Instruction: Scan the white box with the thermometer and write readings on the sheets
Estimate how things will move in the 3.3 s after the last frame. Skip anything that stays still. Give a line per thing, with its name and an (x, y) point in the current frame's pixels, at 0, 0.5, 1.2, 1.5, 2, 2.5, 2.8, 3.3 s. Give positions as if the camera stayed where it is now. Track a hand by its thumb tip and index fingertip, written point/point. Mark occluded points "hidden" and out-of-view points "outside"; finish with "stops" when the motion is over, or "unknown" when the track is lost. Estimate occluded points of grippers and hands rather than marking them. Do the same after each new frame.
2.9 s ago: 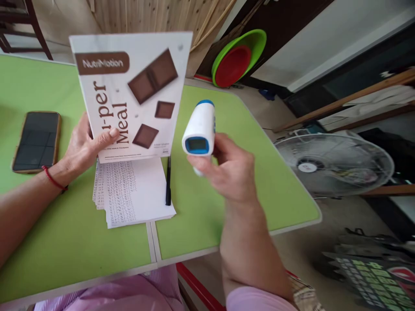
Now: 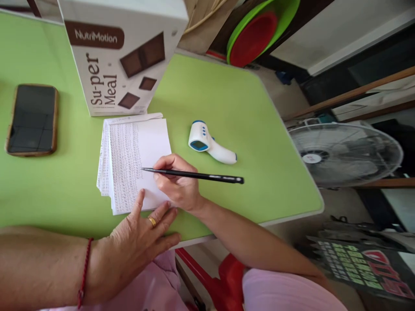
black pen: (193, 175) (192, 188) (190, 191) (191, 190) (192, 190) (194, 191) (197, 186) (199, 187)
right hand: (152, 176)/(155, 174) (151, 184)/(159, 190) (149, 186)/(156, 192) (150, 185)/(158, 191) (150, 185)/(159, 192) (151, 184)/(161, 192) (154, 181)/(164, 189) (155, 182)/(165, 190)

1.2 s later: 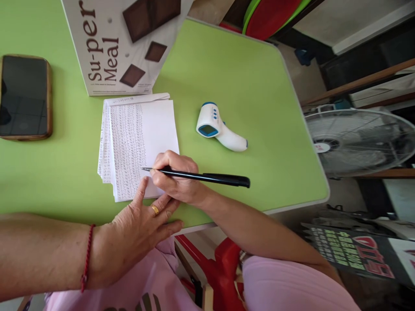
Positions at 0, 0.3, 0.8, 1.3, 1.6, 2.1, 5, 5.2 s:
white NutriMotion box: (123, 39) (123, 39) (123, 39) (123, 39) (123, 39) (123, 39) hidden (149, 45)
white and blue infrared thermometer: (219, 128) (219, 128) (219, 128) (219, 128) (219, 128) (219, 128) (173, 137) (172, 137)
black pen: (196, 176) (197, 175) (198, 175) (200, 176) (203, 171) (206, 172) (173, 153) (173, 153)
right hand: (151, 172)/(159, 178) (152, 170)/(161, 177) (153, 170)/(162, 178) (154, 170)/(165, 177) (157, 167)/(167, 174) (158, 167)/(168, 175) (163, 151)/(160, 147) (163, 152)/(158, 149)

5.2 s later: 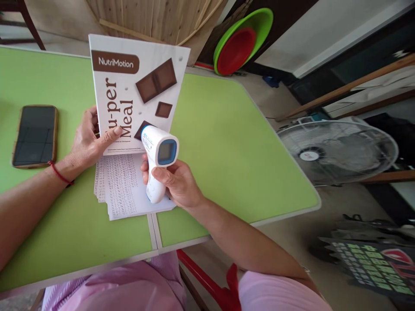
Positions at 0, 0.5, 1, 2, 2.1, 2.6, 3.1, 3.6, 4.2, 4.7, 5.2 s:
white NutriMotion box: (136, 97) (137, 98) (138, 98) (140, 97) (139, 97) (135, 84) (110, 80) (122, 93) stops
white and blue infrared thermometer: (158, 160) (156, 161) (157, 162) (158, 163) (158, 164) (210, 128) (187, 148) (187, 157) stops
black pen: (164, 172) (164, 172) (164, 172) (164, 172) (164, 172) (164, 172) (164, 172) (164, 172) (178, 156) (182, 178) (192, 191)
left hand: (128, 130)/(112, 117) (127, 132)/(112, 114) (126, 134)/(112, 114) (129, 135)/(113, 111) (130, 136)/(114, 110) (121, 125)/(105, 101) (106, 112)/(93, 94) (106, 112)/(81, 101) (135, 178)/(135, 156) (131, 170)/(136, 156) (132, 180)/(137, 156)
right hand: (149, 172)/(148, 170) (147, 173)/(148, 173) (147, 175)/(149, 174) (148, 176)/(150, 173) (148, 177)/(148, 171) (184, 148)/(191, 139) (189, 159)/(189, 154) (169, 165)/(175, 161) (169, 171)/(171, 150) (147, 180)/(152, 178) (152, 187)/(155, 186)

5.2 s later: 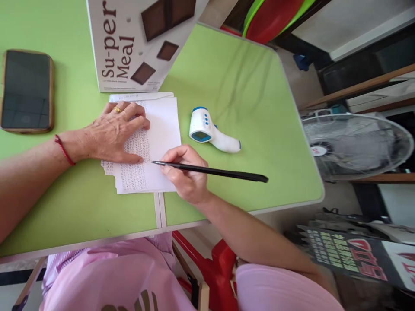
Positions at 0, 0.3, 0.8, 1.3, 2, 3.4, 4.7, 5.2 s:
white NutriMotion box: (139, 36) (139, 36) (139, 36) (139, 36) (139, 36) (139, 36) (139, 36) (128, 6)
black pen: (209, 170) (201, 177) (196, 178) (200, 177) (201, 177) (205, 174) (181, 148) (169, 148)
left hand: (137, 157)/(144, 130) (137, 159)/(145, 129) (138, 159)/(145, 129) (136, 159)/(145, 130) (137, 158)/(145, 129) (137, 157)/(145, 129) (127, 90)/(106, 82) unknown
right hand: (161, 165)/(165, 164) (154, 168)/(163, 173) (153, 169)/(161, 175) (154, 167)/(164, 174) (155, 167)/(166, 173) (159, 165)/(168, 171) (176, 130)/(162, 126) (183, 130)/(161, 122)

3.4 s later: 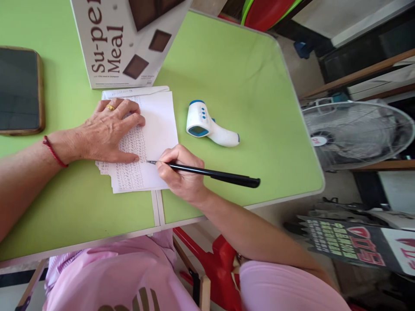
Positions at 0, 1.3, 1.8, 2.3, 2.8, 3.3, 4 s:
white NutriMotion box: (127, 32) (127, 32) outside outside (159, 22) (159, 18) (159, 16)
white and blue infrared thermometer: (209, 125) (209, 125) (209, 125) (199, 116) (189, 120) (172, 120) (170, 119)
black pen: (204, 172) (178, 146) (167, 146) stops
left hand: (134, 156)/(141, 127) (120, 87)/(97, 79) unknown
right hand: (156, 164)/(166, 170) (173, 128)/(159, 124) (180, 127)/(157, 119) (199, 130)/(202, 116) (172, 143)/(171, 142) (160, 138)/(161, 140) (158, 138)/(158, 140)

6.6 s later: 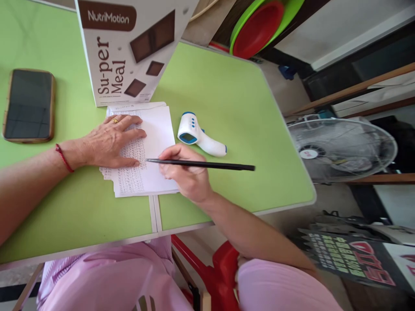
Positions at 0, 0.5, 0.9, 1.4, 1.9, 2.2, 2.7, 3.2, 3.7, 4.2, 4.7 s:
black pen: (200, 164) (196, 176) (197, 181) (193, 182) (197, 181) (195, 183) (200, 181) (201, 181) (201, 183) (203, 182) (210, 182)
left hand: (136, 163)/(144, 138) (135, 171)/(147, 139) stops
right hand: (161, 165)/(161, 162) (158, 171)/(159, 171) (156, 176)/(163, 180) (154, 176)/(160, 181) (156, 174)/(162, 179) (155, 175)/(163, 181) (157, 174)/(164, 180) (159, 172)/(166, 178) (158, 173)/(165, 179) (160, 172)/(167, 178) (167, 169)/(170, 174)

